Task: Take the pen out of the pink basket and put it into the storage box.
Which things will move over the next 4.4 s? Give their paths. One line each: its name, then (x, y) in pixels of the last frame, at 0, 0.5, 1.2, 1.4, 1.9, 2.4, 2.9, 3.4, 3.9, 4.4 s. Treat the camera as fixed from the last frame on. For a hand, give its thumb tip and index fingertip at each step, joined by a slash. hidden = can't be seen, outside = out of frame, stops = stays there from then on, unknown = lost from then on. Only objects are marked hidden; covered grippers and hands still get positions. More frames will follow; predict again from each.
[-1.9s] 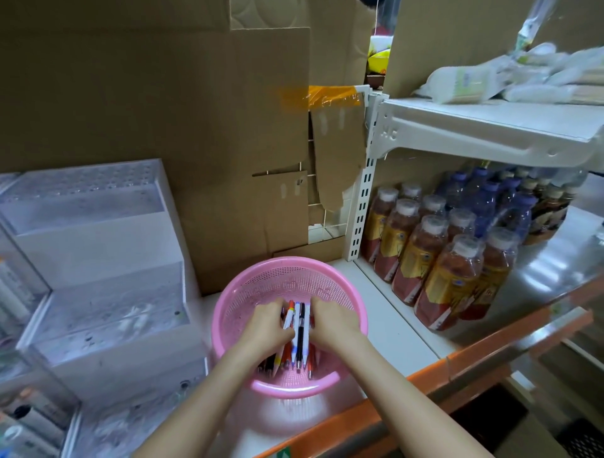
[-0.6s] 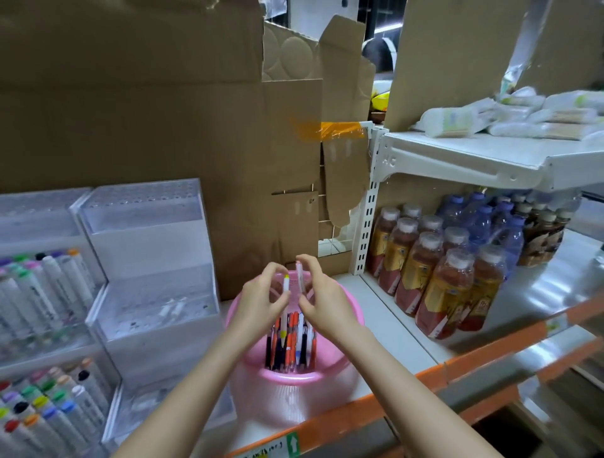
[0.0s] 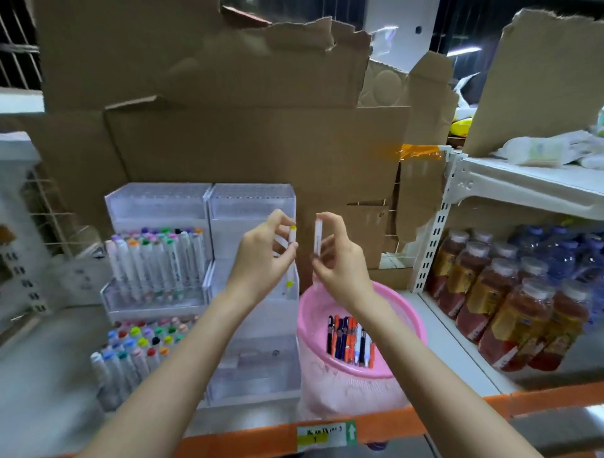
white marker with yellow tip: (291, 255) (174, 239) (169, 240) (171, 243) (174, 248) (175, 247) (176, 257) (184, 268) stops
white marker with pink tip: (317, 246) (200, 226) (200, 228) (200, 231) (193, 238) (199, 238) (199, 242) (198, 244) (195, 248) (194, 265)
left hand: (296, 243)/(292, 229) (177, 220)/(166, 209) (172, 224)/(158, 212) (174, 227)/(163, 216) (175, 234)/(167, 221) (177, 230)/(170, 217) (179, 240)/(170, 232) (183, 259)/(175, 244) (162, 263)/(170, 237) (161, 265)/(171, 236)
right hand: (313, 254)/(316, 216) (196, 234)/(191, 195) (192, 235)/(194, 201) (195, 239)/(198, 205) (190, 244)/(187, 209) (193, 245)/(197, 210) (191, 249)/(198, 214) (192, 250)/(198, 213) (193, 252)/(192, 217) (192, 257)/(195, 239)

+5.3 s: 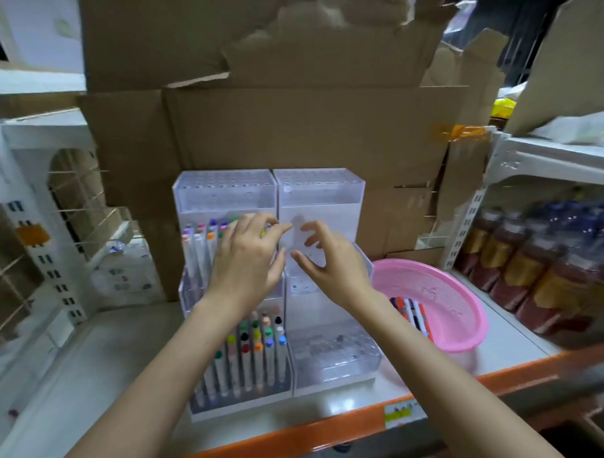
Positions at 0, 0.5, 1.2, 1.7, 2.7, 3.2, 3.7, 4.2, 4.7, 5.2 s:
white marker with blue tip: hidden hidden (416, 318) (417, 326) (413, 308) (428, 280) (401, 238) (239, 224) (172, 232) (175, 252)
white marker with lavender-grey tip: hidden hidden (421, 323) (424, 320) (422, 305) (434, 282) (405, 235) (275, 215) (202, 223) (203, 237)
left hand: (280, 251)/(282, 225) (412, 285)/(413, 261) (419, 319)/(410, 304) (416, 318)/(409, 316) (416, 302)/(409, 292) (426, 279)/(435, 248) (399, 239)/(409, 197) (243, 219)/(243, 176) (182, 231)/(173, 187) (187, 248)/(173, 213)
right hand: (292, 250)/(302, 228) (421, 287)/(421, 268) (423, 318)/(422, 312) (422, 319)/(427, 319) (419, 302)/(422, 295) (433, 281)/(433, 255) (398, 239)/(407, 205) (271, 217)/(274, 184) (196, 227)/(198, 188) (195, 242)/(201, 203)

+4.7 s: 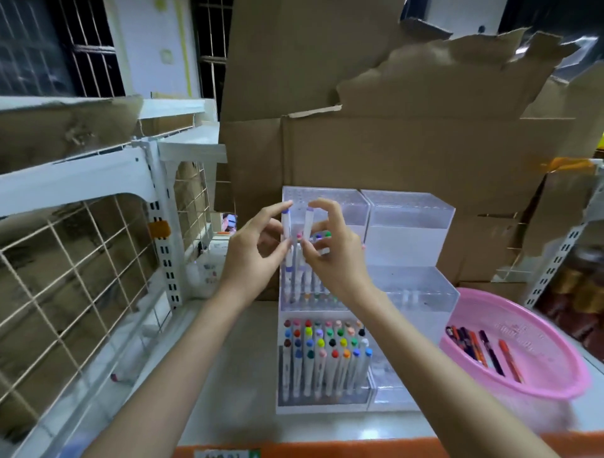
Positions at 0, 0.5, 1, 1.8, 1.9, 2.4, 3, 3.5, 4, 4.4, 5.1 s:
white marker with blue tip: (287, 240) (285, 258) (287, 264) (288, 278) stops
white marker with lavender-grey tip: (307, 234) (305, 247) (305, 255) (306, 258) (307, 259) (301, 260) (300, 273) stops
left hand: (292, 240)/(292, 202) (292, 255)/(288, 224) (293, 262)/(290, 232) (293, 278)/(291, 246) (292, 278)/(292, 247) (291, 277)/(291, 250) (290, 277)/(291, 248) (289, 277)/(291, 248) (300, 277)/(299, 239) (377, 292)/(378, 262) (507, 343)/(495, 331)
right hand: (301, 237)/(309, 204) (299, 251)/(309, 217) (300, 257)/(309, 226) (302, 262)/(311, 230) (302, 261)/(311, 229) (299, 262)/(301, 229) (296, 278)/(299, 244) (299, 262)/(304, 246) (317, 268)/(325, 250) (382, 285)/(387, 260) (513, 336)/(508, 315)

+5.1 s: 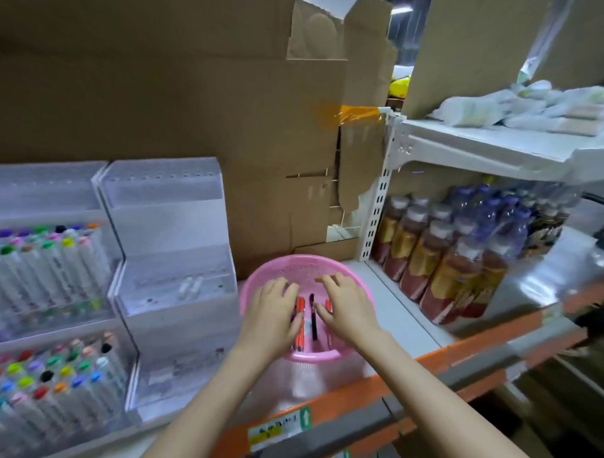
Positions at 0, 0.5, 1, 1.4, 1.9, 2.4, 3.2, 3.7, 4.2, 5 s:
black pen: hidden hidden (284, 330) (288, 330) (286, 323) (296, 295) (140, 333) (120, 370) (128, 382) (133, 396)
red pen: (328, 321) (328, 321) (328, 321) (324, 330) (324, 316) (314, 293) (172, 320) (132, 357) (135, 368) (138, 385)
left hand: (301, 310)/(297, 299) (284, 313)/(289, 316) (291, 313)/(285, 307) (293, 316)/(287, 309) (288, 310)/(286, 292) (298, 280)/(304, 262) (136, 306)/(136, 281) (132, 346)/(127, 322) (137, 355)/(129, 334) (141, 373)/(134, 353)
right hand: (314, 299)/(315, 278) (331, 305)/(326, 307) (311, 312)/(321, 307) (318, 311)/(317, 297) (317, 308)/(317, 282) (310, 288)/(301, 267) (175, 292)/(164, 268) (151, 329)/(142, 304) (151, 342)/(143, 315) (155, 360)/(145, 329)

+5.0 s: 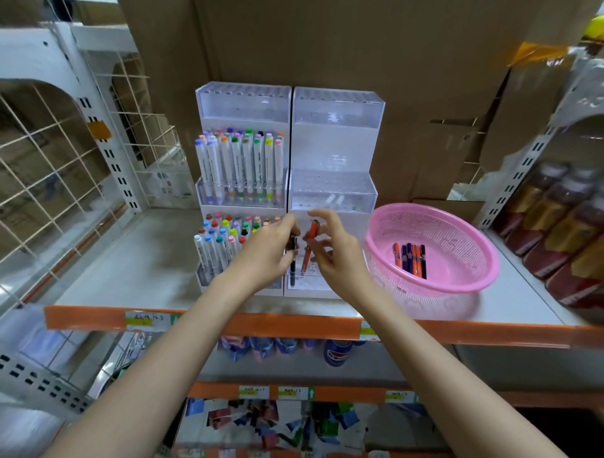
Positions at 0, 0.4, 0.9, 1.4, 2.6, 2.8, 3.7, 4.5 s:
red pen: (310, 247) (309, 248) (308, 251) (303, 257) (304, 261) stops
left hand: (298, 249)/(296, 233) (296, 242)/(298, 231) (298, 238)/(295, 231) (297, 240)/(296, 234) (296, 241)/(295, 236) (296, 240)/(295, 235) (298, 242)/(297, 232) (324, 240)/(323, 219)
right hand: (311, 241)/(309, 216) (310, 241)/(310, 216) (309, 241)/(310, 219) (307, 249)/(305, 238) (309, 252)/(311, 245) (301, 251)/(307, 241) (303, 252)/(307, 249) (332, 246)/(339, 232)

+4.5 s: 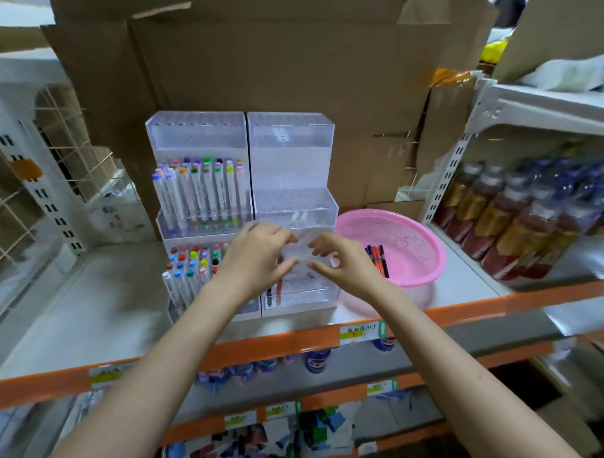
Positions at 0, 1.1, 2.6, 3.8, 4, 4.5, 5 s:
black pen: hidden (367, 266) (358, 253) (331, 230) (307, 236) (298, 256) (289, 263)
red pen: hidden hidden (362, 263) (350, 228) (323, 239) (305, 252) (302, 255)
left hand: (299, 258)/(295, 238) (366, 260)/(363, 256) (351, 239)/(355, 241) (332, 211)/(329, 217) (314, 217)/(304, 226) (307, 245)/(299, 246) (299, 251)/(289, 251)
right hand: (306, 262)/(310, 248) (384, 262)/(384, 243) (355, 258)/(365, 259) (349, 220)/(351, 209) (320, 232)/(322, 217) (300, 244)/(305, 226) (299, 247)/(302, 229)

